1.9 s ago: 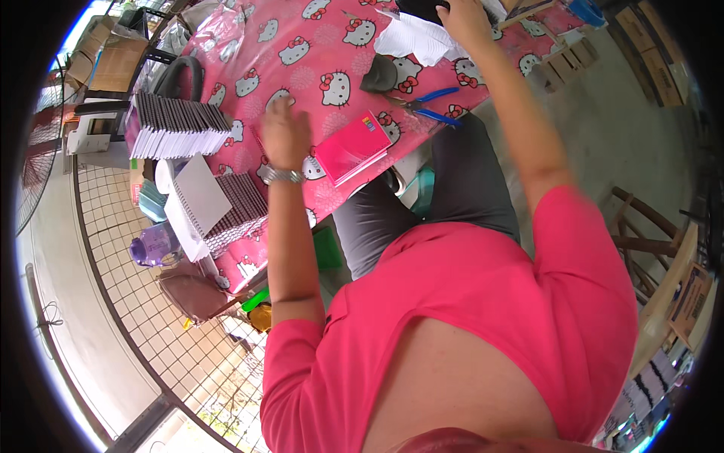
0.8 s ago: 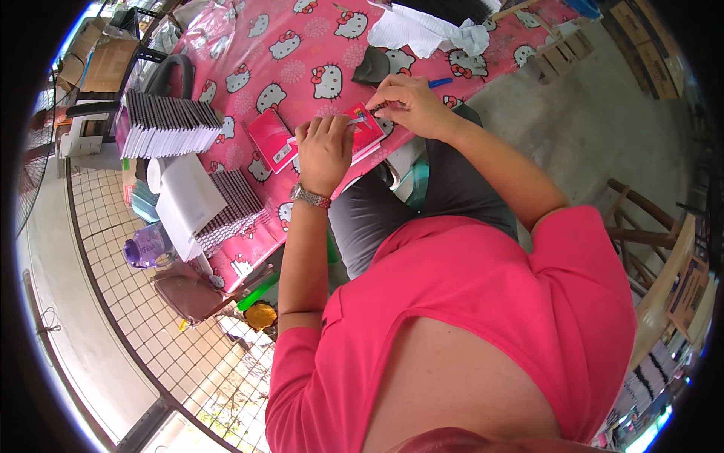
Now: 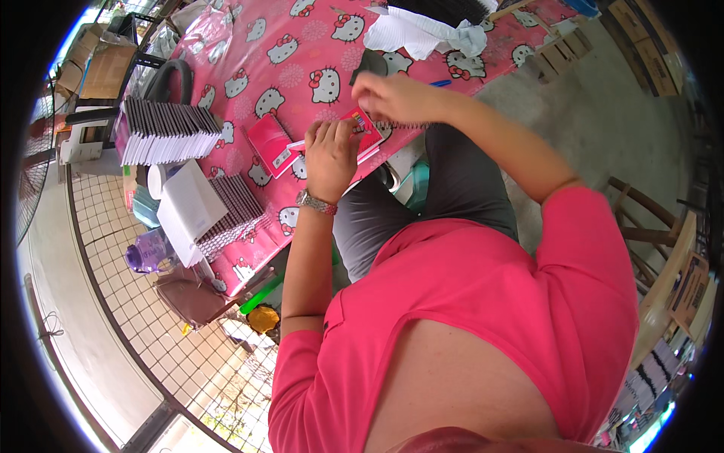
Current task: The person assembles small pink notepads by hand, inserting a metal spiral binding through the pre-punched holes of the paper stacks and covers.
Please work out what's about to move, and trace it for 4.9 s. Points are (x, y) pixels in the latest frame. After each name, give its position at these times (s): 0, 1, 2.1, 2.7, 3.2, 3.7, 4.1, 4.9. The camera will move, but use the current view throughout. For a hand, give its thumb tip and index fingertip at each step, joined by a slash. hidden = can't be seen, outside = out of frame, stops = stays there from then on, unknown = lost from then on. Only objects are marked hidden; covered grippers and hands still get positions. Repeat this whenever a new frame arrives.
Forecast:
blue-handled pliers: (434, 86) (434, 86) (434, 86) (355, 160) (331, 157) (411, 99) stops
dark green rubber pad: (370, 67) (369, 108) (370, 72) (376, 68) stops
small pink notepad: (334, 137) (355, 135) (352, 122) (333, 125) (329, 120) (269, 140) stops
small pink notepad: hidden (349, 158) (349, 158) (349, 158) (349, 158) (349, 158) (342, 137) (334, 136)
black spiral binding coil: (396, 123) (395, 121) (348, 112) (319, 117) (322, 114) (284, 129) stops
black spiral binding coil: hidden hidden hidden hidden hidden hidden (401, 1) (386, 110)
left hand: (361, 136)/(354, 124) (346, 132)/(336, 121) (333, 124)/(328, 115) (318, 129)/(316, 122) (314, 133)/(313, 128) (287, 147)/(268, 141) (360, 161)/(363, 142) (352, 130)/(343, 123)
right hand: (364, 115)/(363, 104) (388, 119)/(360, 115) (377, 83)/(363, 62) (369, 162)/(359, 129) (345, 160)/(339, 145) (425, 10)/(431, 4) (401, 8)/outside (382, 114)/(373, 109)

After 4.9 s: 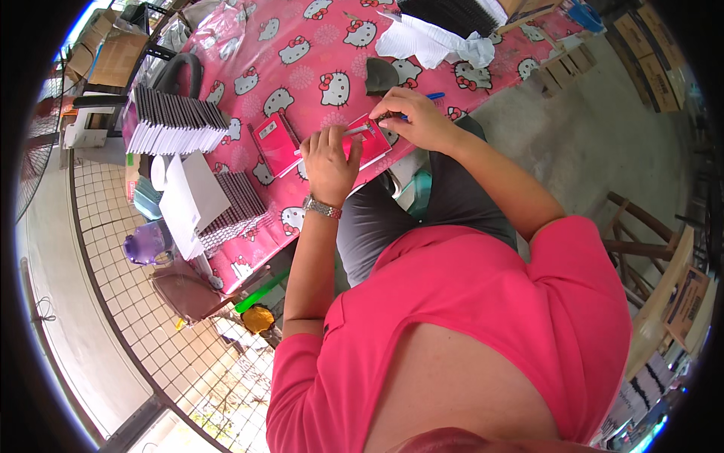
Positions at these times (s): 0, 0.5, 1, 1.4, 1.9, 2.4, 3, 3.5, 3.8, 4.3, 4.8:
blue-handled pliers: (421, 104) (421, 104) (421, 104) (421, 104) (421, 104) (421, 104) (413, 125) (333, 157) (370, 140) (419, 105) (419, 105)
dark green rubber pad: (381, 76) (381, 76) (385, 82) (378, 116) (367, 115) (340, 120) (372, 74) stops
small pink notepad: (338, 140) (338, 143) (344, 136) (349, 143) (348, 145) (346, 144) (339, 120) (338, 120) (309, 119) (277, 143) (277, 143)
black spiral binding coil: (388, 118) (386, 126) (388, 130) (391, 134) (379, 137) (360, 133) (333, 111) (330, 112) (310, 115) hidden hidden
left hand: (355, 137)/(345, 129) (366, 140)/(361, 124) (371, 136)/(364, 125) (363, 142)/(349, 131) (360, 143)/(343, 131) (331, 144)/(326, 136) (319, 139)/(316, 135) (317, 141)/(314, 133) (291, 136)/(286, 126) (338, 129)/(331, 115) (361, 164)/(365, 148)
right hand: (384, 121)/(375, 116) (382, 129)/(378, 119) (387, 88)/(377, 77) (397, 116)/(368, 118) (376, 125)/(357, 122) (353, 123)/(331, 123) (422, 140)/(418, 111) (350, 164)/(339, 137) (375, 154)/(368, 127) (434, 21)/(440, 12) (416, 20)/(421, 22)

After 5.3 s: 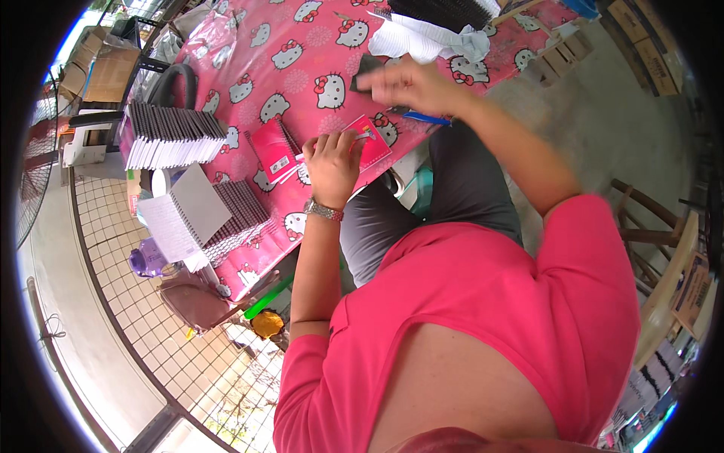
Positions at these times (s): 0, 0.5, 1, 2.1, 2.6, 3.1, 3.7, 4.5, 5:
blue-handled pliers: (416, 114) (416, 114) (416, 114) (416, 114) (416, 114) (416, 114) (350, 158) (410, 107) (420, 106)
dark green rubber pad: (366, 71) (366, 71) (366, 71) (372, 124) (347, 127) (371, 84) (380, 75) stops
small pink notepad: (336, 145) (342, 146) (343, 150) (357, 150) (358, 149) (357, 135) (346, 117) (287, 141) (287, 141)
small pink notepad: hidden hidden hidden hidden hidden (355, 168) (355, 168) (355, 168) (366, 137)
black spiral binding coil: (387, 92) (390, 131) (392, 135) (391, 142) (383, 142) (355, 128) (337, 112) (302, 134) (302, 134)
left hand: (359, 141)/(353, 134) (362, 143)/(358, 137) (371, 148)/(367, 134) (358, 147)/(346, 135) (339, 147)/(335, 136) (332, 142)/(327, 131) (324, 136)/(320, 130) (275, 166)/(256, 168) (388, 174)/(381, 139)
right hand: (381, 94)/(369, 88) (385, 136)/(376, 128) (383, 144)/(369, 115) (383, 139)/(362, 126) (363, 141)/(339, 136) (373, 99)/(361, 70) (357, 168)/(344, 133) (414, 110)/(408, 88) (423, 12)/(436, 3)

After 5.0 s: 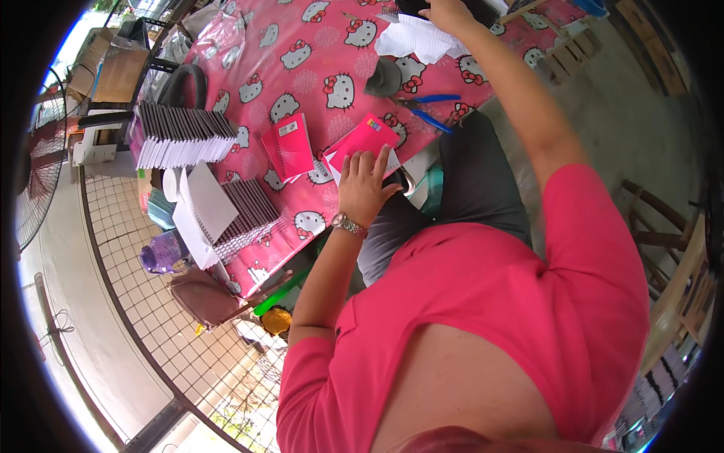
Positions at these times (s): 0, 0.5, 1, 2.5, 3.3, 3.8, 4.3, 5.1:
dark green rubber pad: (384, 78) (384, 78) (384, 78) (384, 78) (373, 129) (358, 136) (348, 140) (375, 81)
small pink notepad: (362, 146) (337, 158) (350, 148) (345, 162) (351, 163) (350, 159) (350, 162) (344, 142)
black spiral binding coil: hidden (405, 14) (402, 100) (388, 146) (387, 147) (389, 139) (370, 156) (342, 129)
left hand: (392, 178)/(384, 144) (347, 150)/(351, 137) (355, 153)/(357, 137) (370, 151)/(364, 138) (363, 158)/(348, 151) (346, 159)/(333, 152) (344, 162)/(334, 152) (325, 157)/(321, 152)
right hand: (419, 14)/(432, 4) (408, 5)/(408, 5) (408, 93)/(393, 86) (381, 146)/(369, 130) (392, 138)/(365, 135) (374, 139)/(347, 139) (367, 146)/(340, 147) (429, 127)/(426, 96)

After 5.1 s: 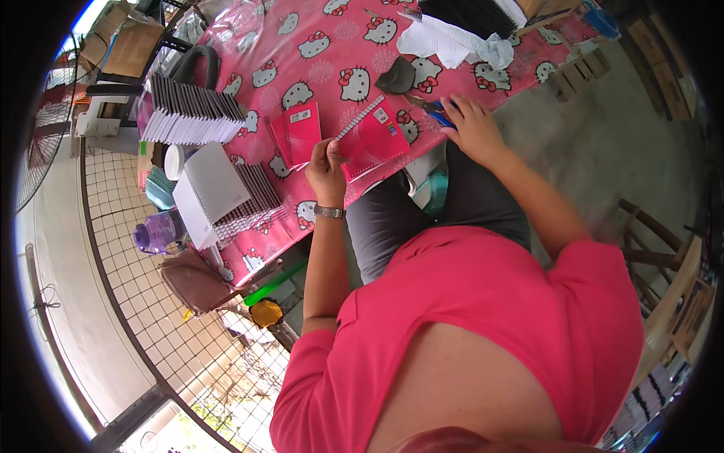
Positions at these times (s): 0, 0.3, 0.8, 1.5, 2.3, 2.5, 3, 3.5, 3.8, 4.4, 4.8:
blue-handled pliers: (434, 110) (393, 157) (369, 170) (462, 120) stops
small pink notepad: (364, 128) (365, 128) (364, 126) (306, 116) (287, 142) stops
small pink notepad: (379, 147) (379, 147) (379, 147) (379, 147) (378, 137) (380, 139) (388, 137) (365, 144) (365, 145) (371, 141) (375, 143)
black spiral binding coil: (359, 118) (359, 116) (357, 121) (331, 125) (302, 131) stops
black spiral binding coil: hidden hidden hidden hidden hidden (455, 12) (449, 6) (407, 116) (389, 137) (395, 134) (397, 142)
left hand: (338, 143)/(335, 138) (339, 142)/(334, 135) (339, 147)/(337, 141) (330, 124)/(298, 103) (387, 163)/(383, 145) (381, 160)/(384, 144) (379, 158)/(386, 144) (363, 151)/(361, 137) (369, 144)/(368, 133) (374, 142)/(373, 132) (383, 147)/(377, 133)
right hand: (445, 126)/(445, 96) (397, 176)/(392, 136) (368, 181)/(362, 152) (458, 27)/(464, 16) (448, 2)/outside outside outside (407, 127)/(393, 91) (386, 152)/(376, 124) (398, 133)/(386, 126) (395, 145)/(386, 125)

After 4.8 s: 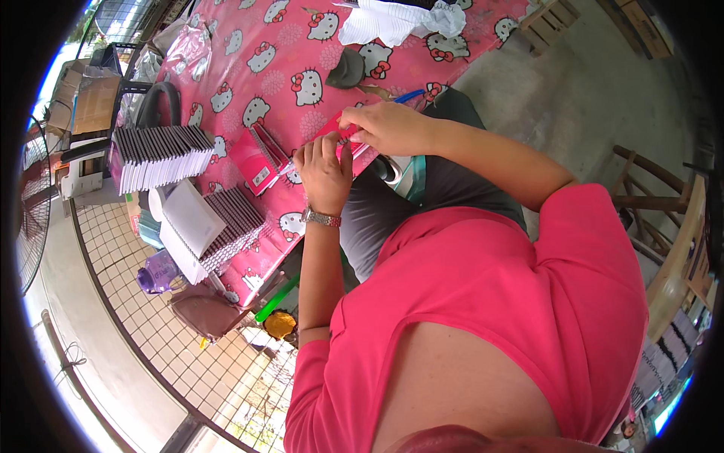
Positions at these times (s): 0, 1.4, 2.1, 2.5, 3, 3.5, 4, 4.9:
blue-handled pliers: (403, 99) (403, 99) (403, 99) (403, 99) (403, 99) (403, 99) (403, 99) (384, 134)
dark green rubber pad: (346, 69) (328, 124) (314, 129) (304, 140) (354, 65) stops
small pink notepad: (324, 152) (318, 152) (323, 153) (323, 153) (315, 131) (309, 141) (309, 142) (321, 135)
black spiral binding coil: (358, 138) (346, 133) (337, 143) (332, 146) (311, 121) (302, 144) (301, 143) (319, 123)
left hand: (345, 146)/(336, 134) (319, 152)/(304, 146) (317, 154)/(306, 145) (316, 155)/(303, 146) (301, 149)/(292, 142) (305, 149)/(289, 140) (306, 146)/(289, 140) (309, 150)/(304, 148)
right hand: (355, 142)/(342, 124) (336, 127)/(314, 129) (325, 135)/(306, 139) (319, 141)/(303, 143) (369, 94)/(363, 63) (307, 147)/(306, 140) (304, 138)/(299, 136) (392, 132)/(383, 104)

